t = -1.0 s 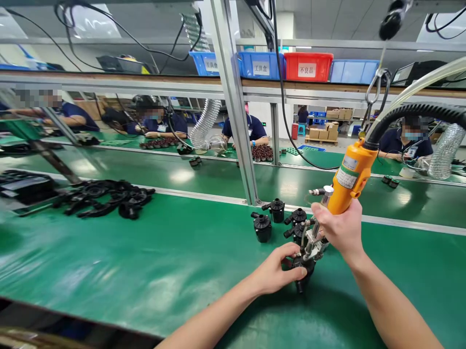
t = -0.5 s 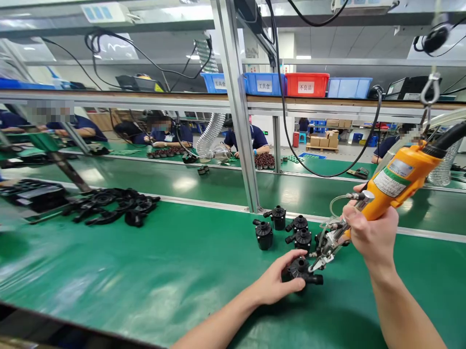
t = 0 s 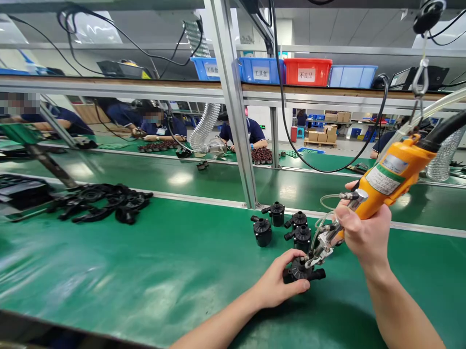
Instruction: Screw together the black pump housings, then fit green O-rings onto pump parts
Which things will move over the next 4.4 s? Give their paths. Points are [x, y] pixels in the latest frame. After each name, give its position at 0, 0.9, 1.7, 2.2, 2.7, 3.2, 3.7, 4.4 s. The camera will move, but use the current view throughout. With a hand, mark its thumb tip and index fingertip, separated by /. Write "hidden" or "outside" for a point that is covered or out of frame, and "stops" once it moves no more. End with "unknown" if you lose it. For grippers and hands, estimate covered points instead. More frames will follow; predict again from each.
orange electric screwdriver: [379, 186] [348, 188] [386, 189] [374, 183] [344, 187] [397, 183] [359, 182] [352, 188]
black pump housing: [299, 273] [297, 275] [306, 279] [306, 277] [305, 277] [300, 269] stops
left hand: [308, 286]/[305, 260] [312, 293]/[303, 265] [305, 278]/[302, 249] [313, 286]/[304, 260] [311, 285]/[305, 257] [309, 280]/[301, 256] [312, 280]/[304, 258] [310, 275]/[302, 261]
right hand: [334, 207]/[350, 191] [313, 209]/[327, 203] [337, 211]/[355, 191] [329, 208]/[344, 190] [308, 212]/[322, 205] [350, 202]/[365, 187] [321, 209]/[336, 208] [321, 204]/[336, 198]

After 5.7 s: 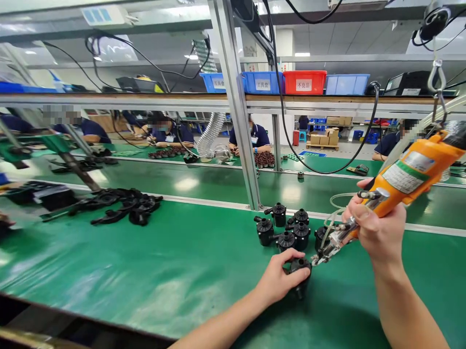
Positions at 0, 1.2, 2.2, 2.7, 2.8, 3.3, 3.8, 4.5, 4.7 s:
orange electric screwdriver: [395, 184] [381, 185] [364, 184] [338, 190] [341, 190] [375, 186] [366, 187] [346, 189] [389, 185]
left hand: [307, 275]/[304, 264] [300, 275]/[297, 266] [309, 281]/[305, 261] [310, 282]/[303, 265] [310, 285]/[299, 268] [307, 279]/[301, 243] [309, 280]/[307, 250] [308, 280]/[296, 259] [308, 283]/[293, 263]
right hand: [347, 205]/[361, 188] [334, 203]/[350, 191] [324, 207]/[339, 193] [306, 213]/[319, 207] [311, 210]/[324, 202] [334, 210]/[348, 195] [325, 210]/[338, 196] [314, 208]/[328, 198] [343, 203]/[358, 192]

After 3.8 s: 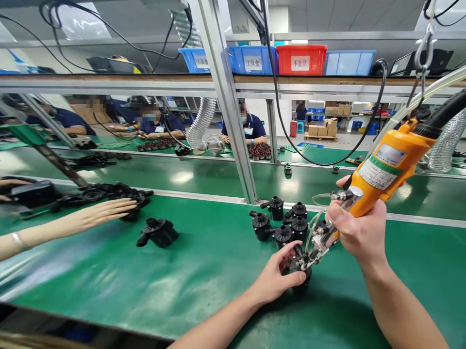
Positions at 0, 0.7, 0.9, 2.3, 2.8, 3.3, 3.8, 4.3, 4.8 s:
orange electric screwdriver: [373, 180] [349, 183] [399, 178] hidden [402, 193] [391, 188] [370, 183] [343, 188] [345, 186]
black pump housing: [299, 272] [300, 276] [300, 273] [300, 260] [300, 253] stops
black pump housing: [160, 233] [160, 233] [160, 233] [160, 233] [174, 257] [290, 287] [289, 287] [288, 285] [290, 291]
left hand: [307, 278]/[305, 245] [306, 277]/[293, 255] [305, 280]/[290, 259] [300, 275]/[292, 252] [191, 243]/[190, 239] [300, 280]/[296, 268] [300, 280]/[295, 273] [297, 281]/[296, 276] [295, 289]/[289, 283]
right hand: [325, 208]/[339, 191] [313, 205]/[328, 193] [346, 199]/[362, 186] unknown

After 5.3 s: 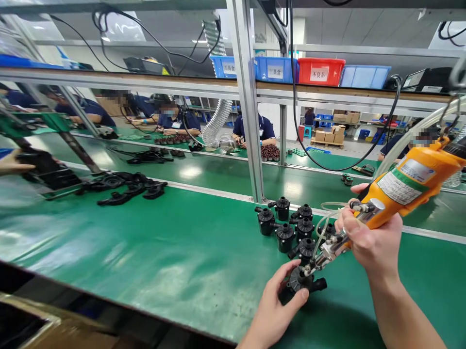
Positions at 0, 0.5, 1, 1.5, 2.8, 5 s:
orange electric screwdriver: [392, 194] [390, 194] [352, 194] [410, 195] [403, 196] [425, 202]
black pump housing: [300, 284] [301, 283] [299, 288] [300, 299] [298, 286] [298, 262]
black pump housing: hidden hidden hidden outside outside [303, 313]
left hand: [306, 289]/[300, 263] [307, 290]/[301, 265] [306, 290]/[300, 264] [304, 303]/[292, 277] [305, 288]/[282, 281] [298, 306]/[295, 290]
right hand: [338, 216]/[354, 193] [336, 221]/[353, 195] [313, 223]/[328, 210] [352, 222]/[369, 196] [347, 214]/[362, 196] [362, 231]/[372, 205]

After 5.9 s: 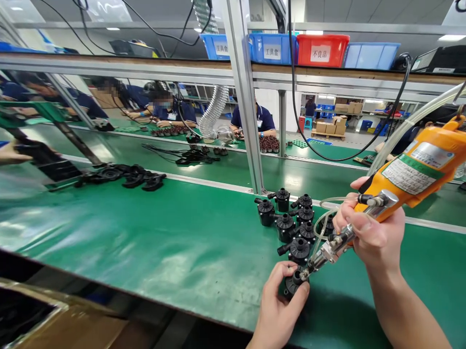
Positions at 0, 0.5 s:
orange electric screwdriver: [402, 182] [353, 189]
left hand: [303, 282]/[295, 282] [298, 292]/[295, 273]
right hand: [343, 212]/[357, 188] [305, 223]/[322, 204]

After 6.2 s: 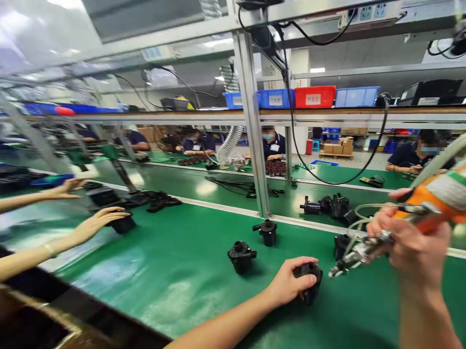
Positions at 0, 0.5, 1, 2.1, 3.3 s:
orange electric screwdriver: hidden [383, 193] [349, 194] [366, 196] [378, 192]
left hand: [320, 285]/[318, 269] [326, 277]/[323, 275] [322, 274]/[322, 272] [327, 291]/[321, 270] [322, 279]/[317, 248]

